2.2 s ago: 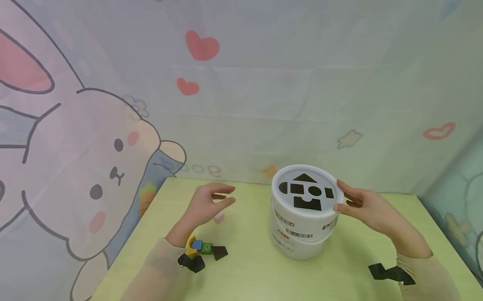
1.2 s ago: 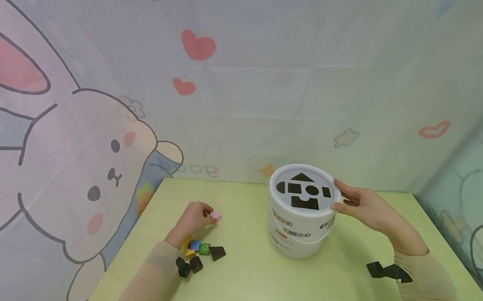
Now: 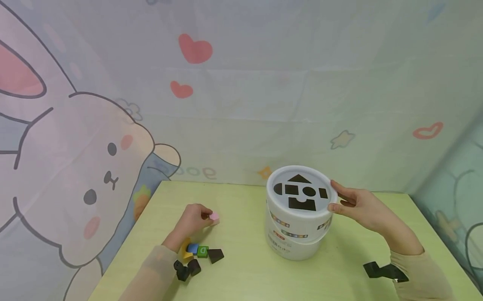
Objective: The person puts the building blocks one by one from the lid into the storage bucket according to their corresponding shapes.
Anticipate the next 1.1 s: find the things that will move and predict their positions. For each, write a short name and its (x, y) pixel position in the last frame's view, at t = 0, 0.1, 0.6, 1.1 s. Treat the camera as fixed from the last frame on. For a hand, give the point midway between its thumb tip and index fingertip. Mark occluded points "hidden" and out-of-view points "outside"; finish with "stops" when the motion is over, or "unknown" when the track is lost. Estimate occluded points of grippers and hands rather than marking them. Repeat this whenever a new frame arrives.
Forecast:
pink cube block: (214, 218) (215, 218) (220, 206) (236, 193)
left hand: (214, 214) (215, 213) (220, 204) (234, 191)

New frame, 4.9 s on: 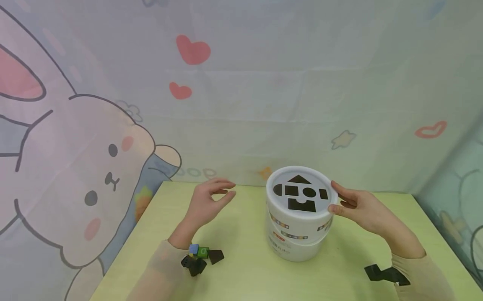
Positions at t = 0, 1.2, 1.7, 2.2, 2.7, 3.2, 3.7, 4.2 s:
small yellow rectangular block: hidden (196, 222) (196, 222) (196, 221) (195, 221) (195, 222) (193, 220) (201, 211)
left hand: (234, 188) (190, 212) (195, 214) (198, 217) (198, 218) (197, 217) (196, 216) (206, 208)

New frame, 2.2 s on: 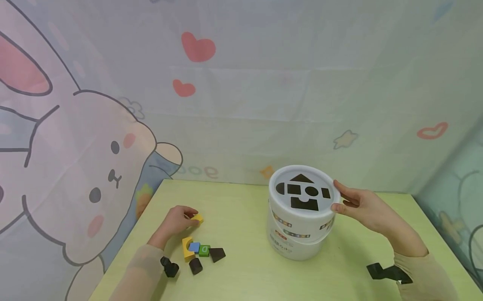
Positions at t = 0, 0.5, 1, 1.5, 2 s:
small yellow rectangular block: (198, 218) (197, 219) (197, 219) (195, 217) (203, 208)
left hand: (200, 214) (200, 216) (198, 214) (198, 213) (208, 205)

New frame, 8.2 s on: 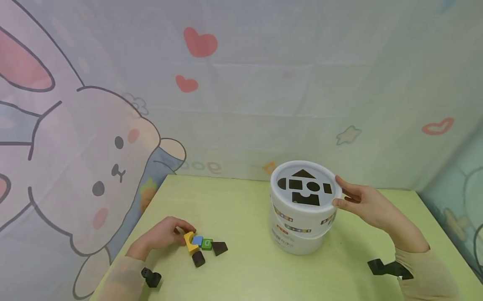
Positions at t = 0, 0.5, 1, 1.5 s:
yellow arch block: (190, 242) (186, 243) (193, 223) (228, 199)
left hand: (193, 232) (186, 230) (191, 216) (222, 195)

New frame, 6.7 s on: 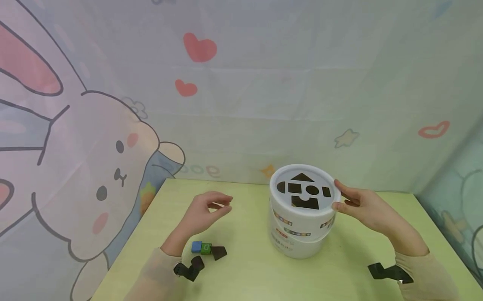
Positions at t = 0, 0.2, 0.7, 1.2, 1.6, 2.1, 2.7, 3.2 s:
left hand: (232, 200) (219, 212) (212, 232) (217, 242) (219, 247) (219, 250) (222, 242) (225, 236)

